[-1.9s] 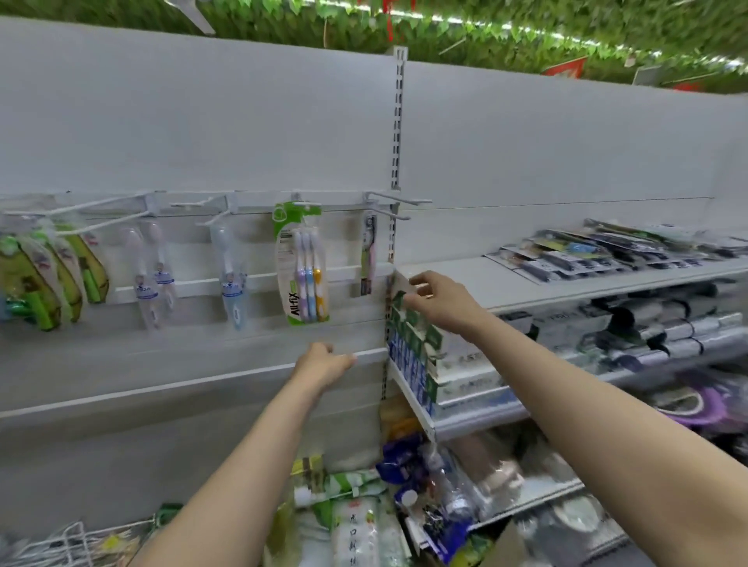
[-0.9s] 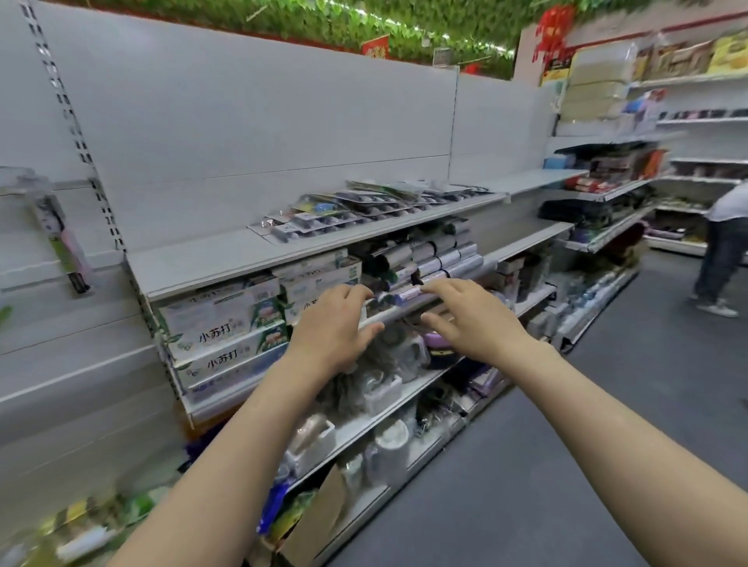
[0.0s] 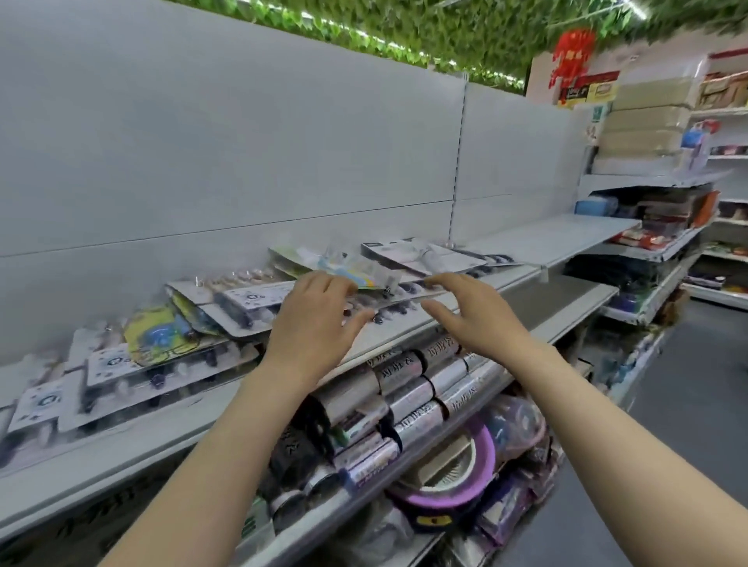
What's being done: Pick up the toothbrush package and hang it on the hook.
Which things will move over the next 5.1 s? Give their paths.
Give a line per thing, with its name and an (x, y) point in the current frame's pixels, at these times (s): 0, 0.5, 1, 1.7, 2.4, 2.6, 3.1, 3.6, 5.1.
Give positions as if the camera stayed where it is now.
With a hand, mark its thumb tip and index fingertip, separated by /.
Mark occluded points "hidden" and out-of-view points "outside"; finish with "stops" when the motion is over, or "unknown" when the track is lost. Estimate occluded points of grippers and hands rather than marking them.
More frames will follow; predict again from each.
black and pink toothbrush pack with green label: hidden (376, 264) (370, 258) (376, 232) (404, 218) (403, 219) (401, 221) (410, 220) (410, 230)
black and pink toothbrush pack with green label: hidden hidden hidden (400, 256) (400, 256) (406, 254) (413, 250) (419, 262) (436, 197)
green three-pack of colorful toothbrushes: (333, 267) (333, 267) (333, 267) (333, 267) (330, 267) (330, 267) (343, 263) (351, 262) hidden
left hand: (369, 312)/(349, 294) (376, 263)/(331, 274) (399, 258)/(362, 273) (364, 258)/(371, 270) (387, 269)/(350, 270) (387, 272)/(359, 278) (381, 257)/(367, 273) (390, 266)/(370, 266) (387, 219)/(382, 219)
right hand: (421, 302)/(424, 280) (378, 262)/(372, 249) (388, 243)/(369, 247) (376, 239)/(375, 226) (404, 228)/(399, 231) (404, 227)/(398, 230) (405, 232)/(398, 232) (412, 226)/(402, 231) (421, 234)/(403, 236)

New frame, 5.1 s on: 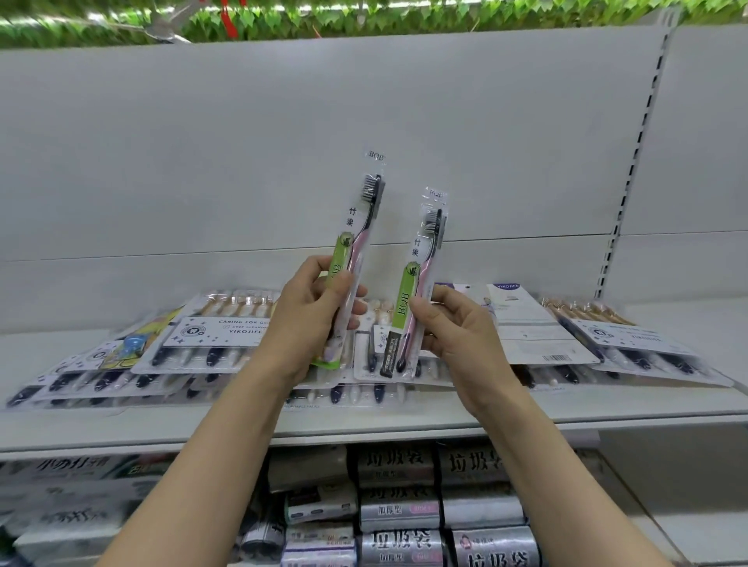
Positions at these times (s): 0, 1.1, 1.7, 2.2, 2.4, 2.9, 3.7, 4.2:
black and pink toothbrush pack with green label: (415, 285) hidden hidden hidden hidden outside outside outside
black and pink toothbrush pack with green label: (352, 257) hidden outside outside outside outside outside outside
left hand: (346, 271)/(351, 268) outside outside outside outside outside outside outside
right hand: (407, 299)/(412, 291) outside outside outside outside outside outside outside

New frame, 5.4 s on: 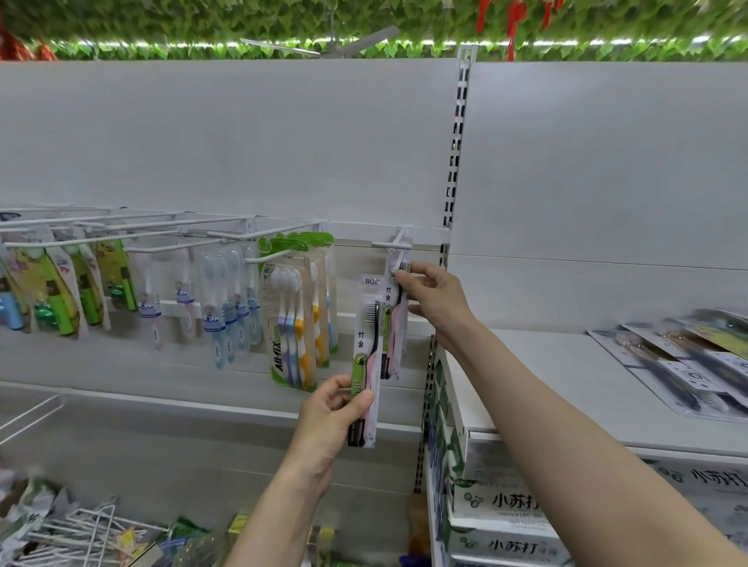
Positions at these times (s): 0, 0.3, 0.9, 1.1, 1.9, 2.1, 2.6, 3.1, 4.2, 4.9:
black and pink toothbrush pack with green label: (367, 360) (380, 361) (411, 339) (401, 330) (386, 324) (386, 323) (393, 317) (394, 299) stops
left hand: (373, 396)/(368, 383) (386, 398)/(382, 385) (419, 376)/(415, 361) (414, 368)/(410, 354) (394, 364)/(391, 350) (392, 361)/(389, 350) (393, 368)/(380, 355) (481, 502)/(454, 417) unknown
right hand: (395, 273)/(397, 271) (413, 273)/(414, 277) (433, 278)/(433, 280) (421, 271)/(423, 271) (396, 280)/(403, 276) (396, 281)/(403, 276) (410, 300)/(413, 297) (619, 486)/(603, 411) unknown

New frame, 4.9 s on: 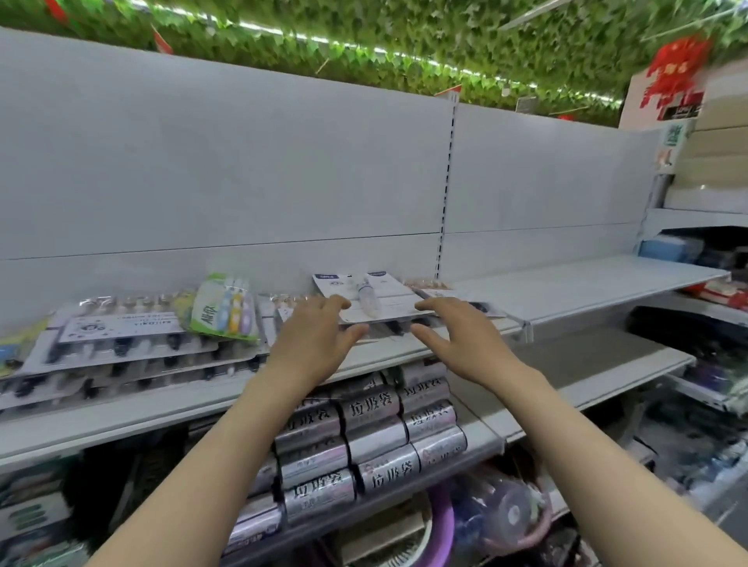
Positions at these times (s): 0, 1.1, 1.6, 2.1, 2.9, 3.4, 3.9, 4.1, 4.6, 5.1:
clear toothbrush tube with purple band: (367, 296) (326, 261) (319, 267) (325, 305) (225, 389) outside hidden hidden hidden hidden
green three-pack of colorful toothbrushes: (224, 309) (234, 299) (232, 293) (245, 319) (98, 433) hidden hidden hidden hidden hidden
left hand: (365, 324)/(347, 301) (253, 302)/(197, 298) (247, 303)/(204, 302) (221, 323)/(221, 332) (139, 464)/(121, 455) unknown
right hand: (413, 326)/(416, 305) (329, 272)/(338, 252) (316, 280)/(325, 254) (315, 317)/(318, 298) (227, 376)/(210, 377) outside unknown

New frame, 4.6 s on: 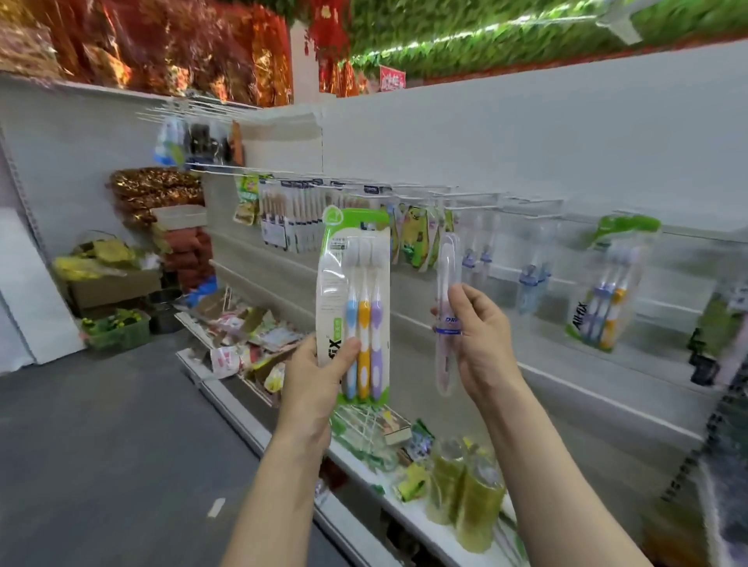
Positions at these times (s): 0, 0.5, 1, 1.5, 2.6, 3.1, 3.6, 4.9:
clear toothbrush tube with purple band: (448, 318) (410, 285) (423, 273) (437, 265) (453, 255) (463, 246) stops
green three-pack of colorful toothbrushes: (354, 306) (356, 267) (381, 261) (395, 256) (407, 263) (405, 292) (493, 316) (590, 300)
left hand: (357, 343)/(354, 330) (346, 293)/(348, 287) (373, 283)/(376, 276) (387, 276)/(390, 270) (399, 283)/(401, 277) (394, 317)/(399, 309) (478, 343)/(482, 336) (579, 333)/(581, 326)
right hand: (451, 289)/(443, 289) (417, 263)/(421, 263) (428, 256)/(431, 255) (441, 249)/(445, 248) (466, 246)/(470, 248) (431, 248)/(436, 255) (526, 276)/(538, 271) (627, 260)/(638, 254)

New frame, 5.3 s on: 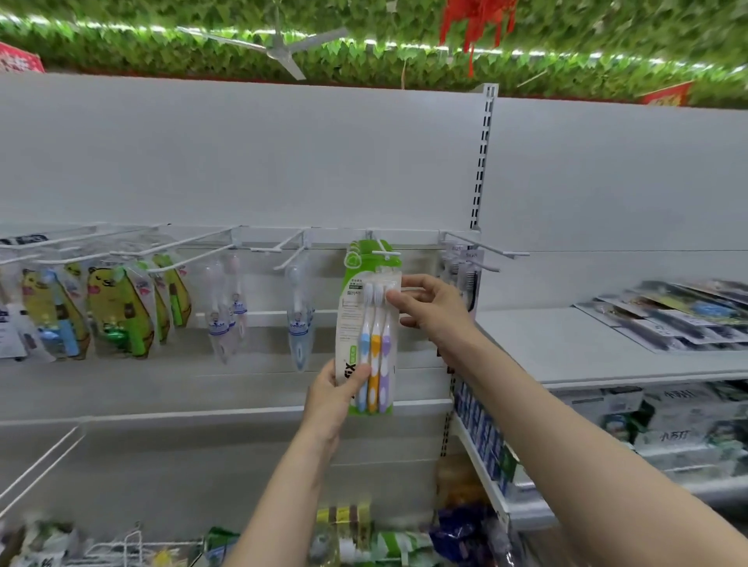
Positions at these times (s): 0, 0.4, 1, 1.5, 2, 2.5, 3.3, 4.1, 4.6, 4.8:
left hand: (369, 367)/(364, 356) (370, 354)/(366, 342) (405, 417)/(378, 411) outside outside outside outside outside outside outside
right hand: (389, 293)/(393, 285) (389, 289)/(396, 280) (447, 356)/(455, 346) outside outside outside outside outside outside outside

